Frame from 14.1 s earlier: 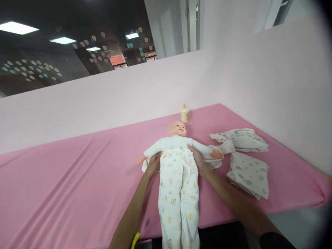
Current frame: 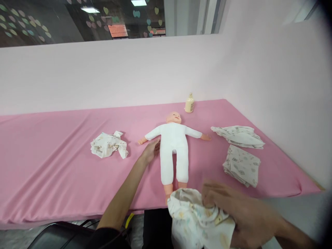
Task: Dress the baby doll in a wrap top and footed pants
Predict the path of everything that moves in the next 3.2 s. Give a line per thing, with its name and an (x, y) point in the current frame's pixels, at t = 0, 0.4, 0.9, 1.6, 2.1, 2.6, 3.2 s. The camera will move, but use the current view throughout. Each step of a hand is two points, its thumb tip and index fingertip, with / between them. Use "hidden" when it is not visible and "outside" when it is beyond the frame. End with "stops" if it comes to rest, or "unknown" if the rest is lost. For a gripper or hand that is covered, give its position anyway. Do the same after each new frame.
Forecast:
white baby pants with colorful print: (200, 221) (197, 189) (199, 163) (200, 146) (216, 134) (212, 113) (197, 166)
left hand: (162, 137)/(165, 141) (185, 179)/(181, 171) (166, 125)/(160, 132) (229, 100)/(216, 112) (200, 138)/(193, 112) (205, 149)/(199, 132) (197, 160)/(194, 153)
right hand: (218, 237)/(213, 220) (210, 182)/(206, 169) (224, 132)/(230, 129) (203, 132)/(208, 108) (224, 98)/(222, 86) (233, 76)/(236, 81) (209, 148)/(208, 129)

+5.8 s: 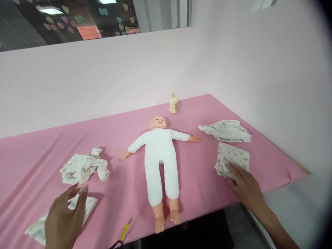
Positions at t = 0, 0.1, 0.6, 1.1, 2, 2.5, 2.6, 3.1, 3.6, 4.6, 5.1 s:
white wrap top with gray print: (227, 131) (227, 131) (227, 131) (221, 125) (176, 155) (187, 147) (188, 146) (201, 143) (157, 156) (151, 163) (149, 212)
right hand: (233, 178)/(228, 165) (234, 175)/(228, 165) (233, 144)/(234, 135) (231, 115)/(226, 110) (188, 128)/(186, 119) (180, 94)/(184, 81) (180, 91)/(184, 78) (227, 67)/(228, 40) (225, 129)/(225, 126) (185, 144)/(195, 143) (216, 244)/(220, 210)

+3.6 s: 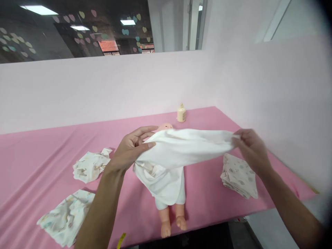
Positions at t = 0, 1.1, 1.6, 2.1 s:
white wrap top with gray print: (171, 158) (168, 162) (160, 212) (141, 202)
left hand: (156, 144)/(156, 128) (126, 146)/(132, 142) unknown
right hand: (234, 138)/(234, 136) (200, 148)/(208, 148) (228, 244)/(230, 213) (155, 146)/(165, 147)

